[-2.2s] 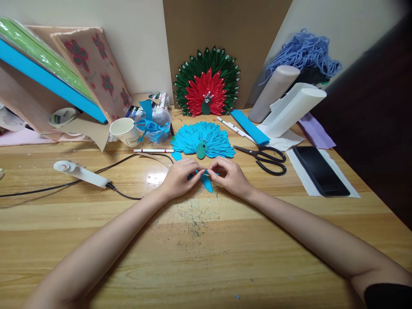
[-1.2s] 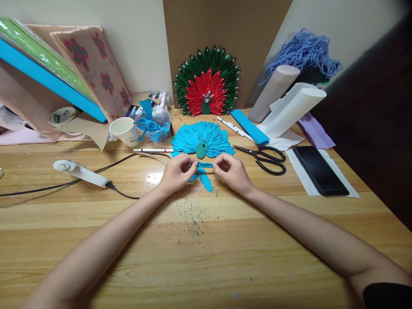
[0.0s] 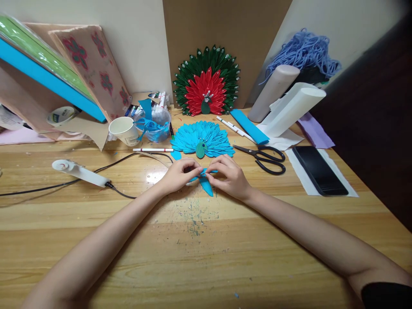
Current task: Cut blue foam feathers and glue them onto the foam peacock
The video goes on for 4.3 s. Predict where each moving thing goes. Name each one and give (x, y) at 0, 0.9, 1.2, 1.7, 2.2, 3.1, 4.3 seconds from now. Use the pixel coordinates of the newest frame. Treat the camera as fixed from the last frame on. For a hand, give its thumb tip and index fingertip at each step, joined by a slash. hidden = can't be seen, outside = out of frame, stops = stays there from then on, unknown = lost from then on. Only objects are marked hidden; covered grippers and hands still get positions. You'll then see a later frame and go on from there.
left hand: (203, 168)/(202, 175) (206, 174)/(205, 177) (206, 177)/(204, 177) (206, 173)/(203, 180) (205, 177)/(204, 179) (203, 171)/(201, 175) (204, 169)/(202, 173)
right hand: (209, 174)/(207, 174) (207, 174)/(211, 174) (208, 175)/(210, 175) (209, 176)/(210, 177) (208, 178)/(211, 177) (207, 169)/(211, 165) (207, 171)/(211, 171)

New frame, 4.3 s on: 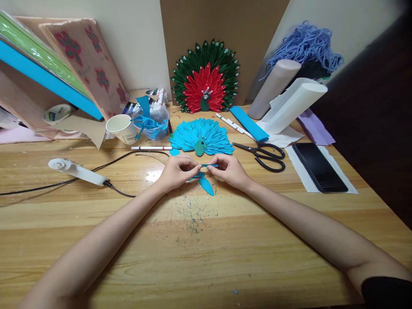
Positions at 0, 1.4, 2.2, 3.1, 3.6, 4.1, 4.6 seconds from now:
left hand: (202, 167)/(201, 171) (204, 170)/(204, 168) (203, 172)/(201, 174) (203, 171)/(199, 174) (197, 166)/(192, 170) (200, 166)/(196, 170) (203, 169)/(204, 169)

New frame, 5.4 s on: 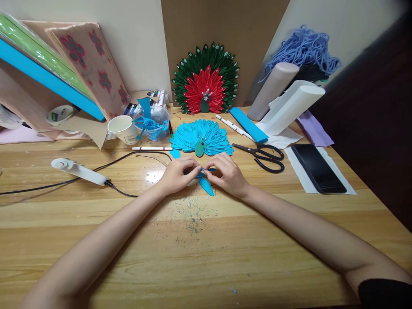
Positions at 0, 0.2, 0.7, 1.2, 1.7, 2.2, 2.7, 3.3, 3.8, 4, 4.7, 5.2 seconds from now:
small folded blue strip: (203, 169) (203, 169) (204, 169) (204, 168) (204, 167) (203, 166) (203, 166) (203, 163) (211, 159) (210, 160) (203, 165) (204, 168)
left hand: (202, 168)/(201, 173) (202, 169)/(203, 173) (203, 171)/(204, 171) (202, 170)/(204, 170) (201, 171)/(203, 170) (201, 168)/(200, 170) (200, 169)/(194, 173) (200, 166)/(200, 165) (198, 176)/(199, 170) (199, 175)/(199, 172) (201, 165)/(198, 170) (204, 168)/(199, 170)
right hand: (207, 171)/(207, 172) (206, 170)/(206, 171) (206, 170)/(208, 169) (205, 169)/(207, 169) (205, 168)/(206, 167) (206, 165)/(209, 168) (207, 167)/(209, 169) (207, 164)/(208, 162) (217, 157)/(215, 155) (215, 159)/(211, 157) (207, 168)/(205, 169) (207, 168)/(205, 169)

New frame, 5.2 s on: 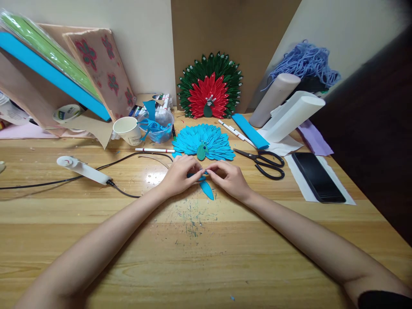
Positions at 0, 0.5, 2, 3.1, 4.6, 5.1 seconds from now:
small folded blue strip: (205, 172) (205, 170) (209, 176) (211, 180) (209, 173) (155, 172)
left hand: (206, 172)/(200, 174) (207, 173)/(203, 172) (206, 177)/(203, 170) (205, 181)/(205, 180) (205, 175)/(202, 174) (151, 172)/(150, 173)
right hand: (209, 172)/(206, 172) (209, 173)/(208, 173) (213, 177)/(212, 177) (213, 184)/(213, 181) (212, 177)/(210, 178) (209, 178)/(208, 183)

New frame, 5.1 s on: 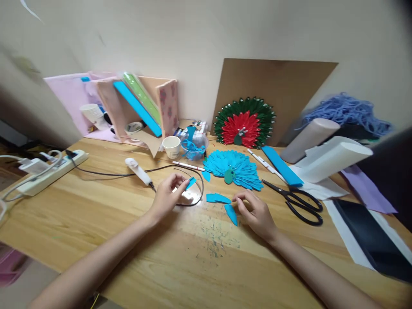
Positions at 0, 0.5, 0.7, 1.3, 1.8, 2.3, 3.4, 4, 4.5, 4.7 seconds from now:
small folded blue strip: (191, 183) (147, 191) (141, 190) (121, 186) stops
white hot glue gun: (139, 172) (139, 172) (139, 172) (139, 170) (145, 182) stops
left hand: (188, 181)/(186, 183) (142, 193)/(146, 188) (137, 191)/(140, 186) (118, 188)/(114, 183) (116, 190)/(113, 186) (119, 190)/(113, 185) stops
right hand: (237, 200)/(235, 205) (155, 191)/(160, 187) (141, 185)/(147, 180) (136, 179)/(138, 178) (140, 189)/(143, 192) (140, 192)/(142, 194) (142, 191)/(144, 194) stops

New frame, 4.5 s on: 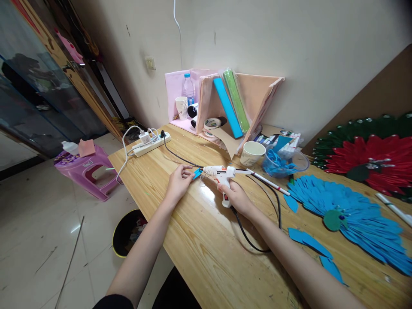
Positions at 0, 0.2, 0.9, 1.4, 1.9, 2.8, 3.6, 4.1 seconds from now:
small folded blue strip: (197, 173) (197, 173) (195, 168) (233, 186) (330, 234) (333, 242) (330, 242) (329, 242)
white hot glue gun: (221, 177) (221, 177) (221, 164) (215, 162) stops
left hand: (196, 174)/(192, 169) (196, 174)/(192, 168) (193, 169)/(189, 165) (230, 190)/(227, 185) (327, 232)/(322, 228) (322, 235)/(323, 237) (324, 238)/(320, 238) (326, 239)/(317, 236)
right hand: (218, 184)/(217, 187) (219, 184)/(217, 188) (216, 171)/(216, 173) (237, 186)/(235, 183) (362, 245)/(353, 239) (349, 246)/(344, 244) (345, 251)/(341, 246) (343, 251)/(341, 245)

